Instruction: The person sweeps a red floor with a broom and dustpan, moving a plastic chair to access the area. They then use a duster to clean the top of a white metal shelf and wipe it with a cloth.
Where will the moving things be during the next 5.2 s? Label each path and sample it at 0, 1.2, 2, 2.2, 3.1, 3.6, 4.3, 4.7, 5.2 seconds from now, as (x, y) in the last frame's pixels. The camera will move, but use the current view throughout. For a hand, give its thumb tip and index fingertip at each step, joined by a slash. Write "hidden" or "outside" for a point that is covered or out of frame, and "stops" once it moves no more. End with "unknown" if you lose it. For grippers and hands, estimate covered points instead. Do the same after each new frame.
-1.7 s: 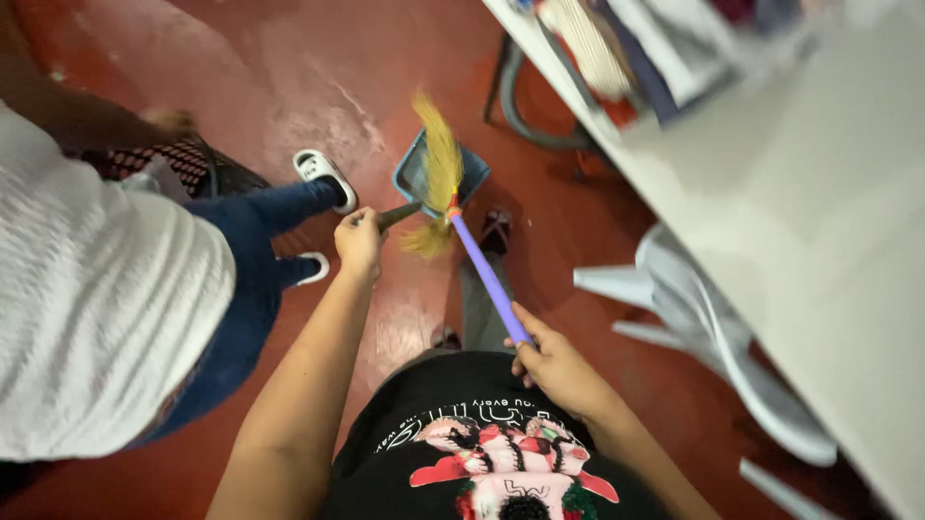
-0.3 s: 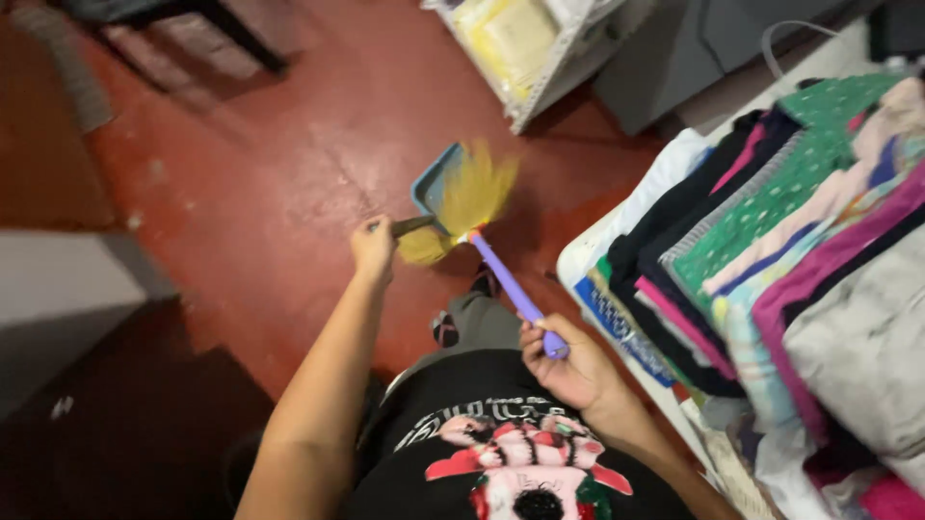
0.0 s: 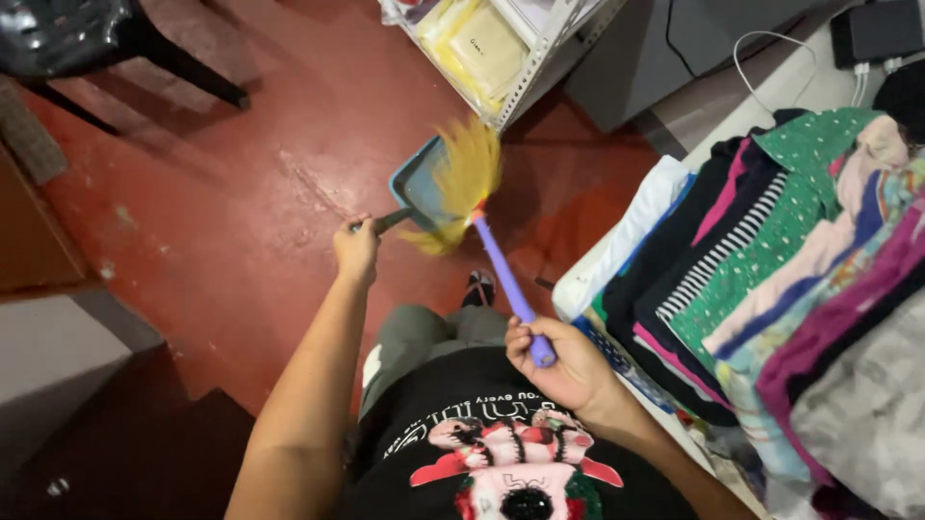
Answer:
yellow broom with purple handle: (480, 222) (587, 179) (613, 176) (564, 172) (563, 168) (631, 93) (613, 110) (522, 155) (545, 194)
blue dustpan with black handle: (419, 188) (480, 146) (528, 133) (527, 136) (531, 135) (493, 134) (475, 133) (473, 138) (458, 132)
left hand: (371, 223)/(370, 219) (408, 130)/(407, 127) (478, 152)/(477, 140) (483, 155)/(481, 142) (485, 158)/(486, 146) (443, 146)/(439, 135) (439, 139)/(433, 129) (445, 146)/(438, 136) (421, 130)/(420, 118)
right hand: (522, 330)/(518, 316) (464, 258)/(494, 266) (564, 223)/(565, 221) (507, 240)/(525, 234) (502, 238)/(522, 227) (545, 197)/(567, 183) (544, 222)/(565, 210) (488, 223)/(492, 224) (479, 308)/(498, 303)

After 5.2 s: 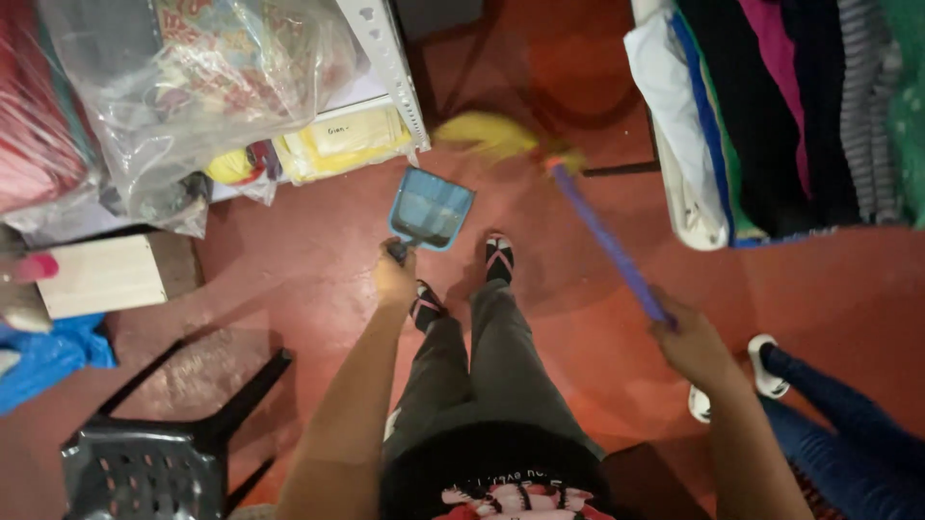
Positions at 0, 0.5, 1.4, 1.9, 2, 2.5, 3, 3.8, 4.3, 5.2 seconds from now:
yellow broom with purple handle: (558, 173) (481, 213) (477, 244) (525, 216) (517, 220) (471, 260) (622, 282) (872, 203) (726, 265) (671, 285)
blue dustpan with black handle: (429, 209) (406, 209) (398, 211) (397, 211) (398, 213) (394, 231) (485, 237) (610, 243) (609, 242) (599, 248)
left hand: (411, 248)/(398, 240) (394, 236)/(377, 224) (388, 247)/(374, 235) (370, 260)/(357, 247) (368, 259)/(357, 246) (364, 268)/(351, 257) (430, 275)/(417, 265) (548, 286)/(533, 274) stops
right hand: (647, 322)/(645, 291) (498, 305)/(498, 292) (498, 330)/(497, 325) (545, 361)/(549, 330) (522, 338)/(520, 314) (537, 408)/(544, 373) (630, 431)/(645, 404) (788, 292)/(814, 278) (758, 377)/(748, 369) (685, 384)/(676, 368)

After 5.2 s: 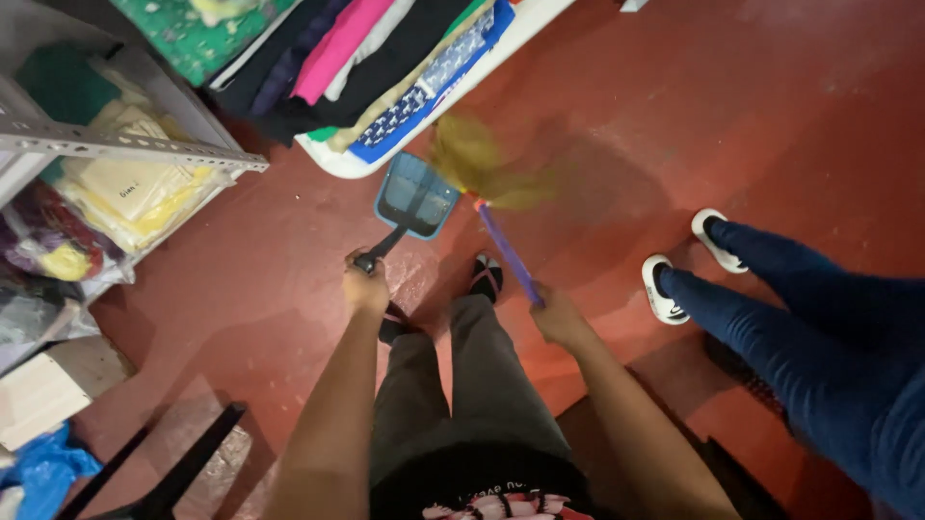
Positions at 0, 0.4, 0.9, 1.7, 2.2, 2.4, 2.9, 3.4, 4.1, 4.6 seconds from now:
yellow broom with purple handle: (483, 208) (594, 206) (665, 172) (405, 252) (346, 252) (300, 291) (329, 214) (296, 243) (281, 250) (284, 260)
blue dustpan with black handle: (416, 196) (408, 213) (401, 221) (358, 260) (236, 290) (230, 284) (227, 280) (217, 271) (194, 311) (112, 344)
left hand: (378, 259)/(364, 251) (350, 265)/(333, 258) (354, 270)/(339, 263) (311, 323)/(300, 317) (222, 347)/(210, 343) (217, 333)/(203, 329) (213, 321)/(200, 317) (206, 318)/(196, 312) (155, 392)/(148, 388) (86, 392)/(76, 389)
right hand: (532, 307)/(526, 292) (693, 381)/(694, 354) (663, 250)/(667, 234) (495, 418)/(497, 375) (367, 331)/(365, 315) (351, 381)/(357, 355) (434, 351)/(437, 320) (378, 334)/(369, 319) (396, 346)/(393, 330) (318, 324)/(321, 316)

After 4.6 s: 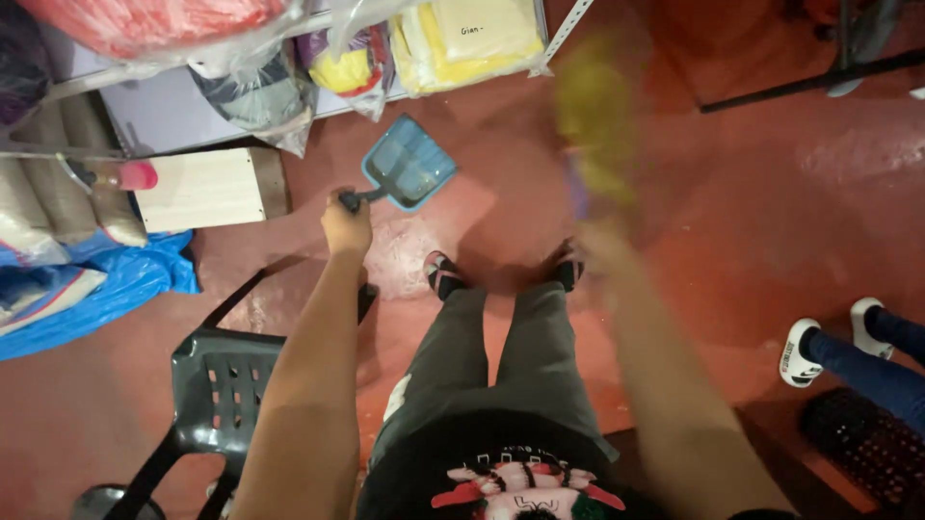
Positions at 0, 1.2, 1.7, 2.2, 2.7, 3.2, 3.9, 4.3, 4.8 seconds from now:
yellow broom with purple handle: (577, 162) (490, 173) (518, 194) (654, 222) (371, 186) (422, 232) (379, 231) (320, 243) (346, 274)
blue dustpan with black handle: (408, 165) (411, 161) (408, 175) (345, 197) (335, 195) (337, 199) (347, 204) (358, 209) (356, 206)
left hand: (361, 201)/(349, 193) (360, 204)/(350, 196) (339, 238)/(325, 234) (282, 265)/(267, 267) (266, 254)/(251, 251) (258, 272)/(244, 269) (279, 276)/(265, 271) (303, 280)/(274, 276) (292, 345)/(261, 347)
right hand: (576, 238)/(578, 232) (518, 255)/(512, 254) (615, 354)/(615, 333) (669, 293)/(683, 292) (408, 277)/(405, 276) (530, 406)/(529, 370) (425, 339)/(432, 312) (410, 394)/(414, 352) (462, 369)/(462, 326)

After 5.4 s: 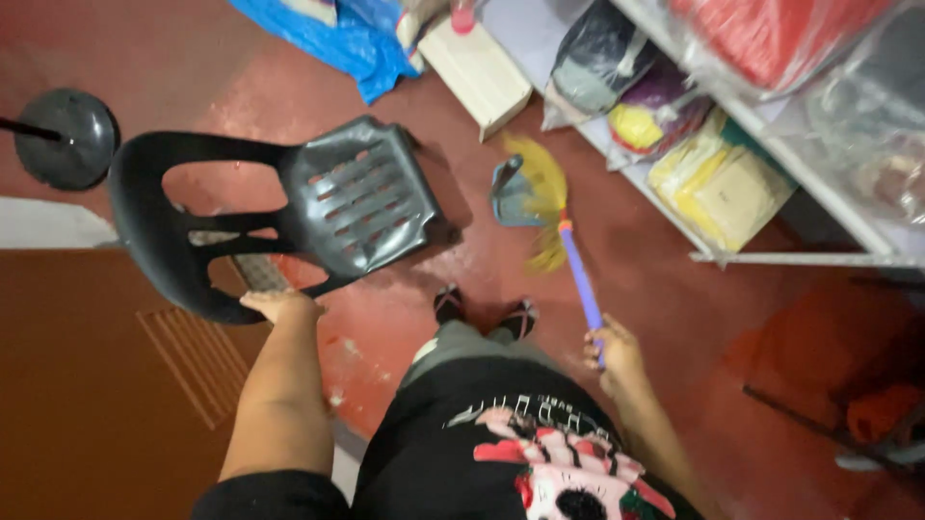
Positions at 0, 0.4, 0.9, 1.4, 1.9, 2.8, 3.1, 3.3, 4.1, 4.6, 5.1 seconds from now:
yellow broom with purple handle: (565, 230) (578, 244) (590, 254) (626, 277) (634, 278) (647, 294) (675, 326) (682, 366) (506, 176) (614, 261) (504, 237)
blue dustpan with black handle: (516, 194) (516, 194) (516, 194) (516, 194) (516, 194) (516, 194) (516, 194) (516, 194) (466, 184) (477, 182) (460, 193)
black plastic chair: (354, 199) (354, 198) (369, 228) (399, 336) (415, 445) (455, 115) stops
left hand: (314, 304)/(284, 297) (288, 309)/(269, 301) (345, 339)/(308, 337) (400, 439)/(369, 451) outside (504, 221)/(478, 191) (509, 189)/(494, 139) (505, 185)/(502, 138) (443, 178)/(442, 168) (439, 177)/(440, 167) (433, 187)/(436, 179)
right hand: (591, 335)/(605, 317) (591, 339)/(606, 327) (621, 349)/(629, 331) (681, 359)/(682, 335) (692, 349)/(693, 344) (703, 423)/(703, 421) (679, 451)/(682, 450) (667, 465)/(669, 463) (506, 257)/(507, 259) (618, 383)/(614, 393) (490, 309)/(490, 307)

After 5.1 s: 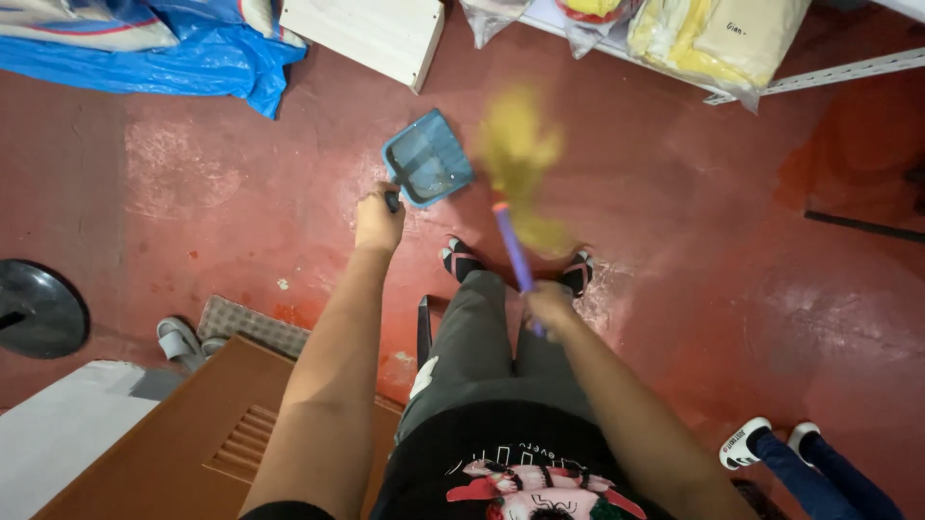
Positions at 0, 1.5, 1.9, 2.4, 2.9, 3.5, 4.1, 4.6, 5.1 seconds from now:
yellow broom with purple handle: (502, 211) (476, 155) (547, 133) (706, 208) (626, 169) (539, 35) (528, 27) (524, 77) (534, 150)
blue dustpan with black handle: (426, 159) (426, 160) (428, 169) (446, 125) (450, 130) (455, 123) (452, 120) (450, 126) (444, 139)
left hand: (398, 202)/(397, 191) (382, 217)/(377, 202) (379, 230)/(368, 214) (385, 192)/(377, 178) (410, 184)/(404, 171) (413, 168)/(403, 156) (415, 170)/(404, 161) (418, 177)/(405, 167) (418, 194)/(413, 177)
right hand: (523, 298)/(521, 292) (548, 225)/(550, 225) (680, 254)/(668, 243) (655, 319)/(655, 330) (554, 217)/(552, 233) (515, 170)/(530, 153) (551, 179)/(559, 153) (573, 235)/(577, 204) (670, 302)/(653, 269)

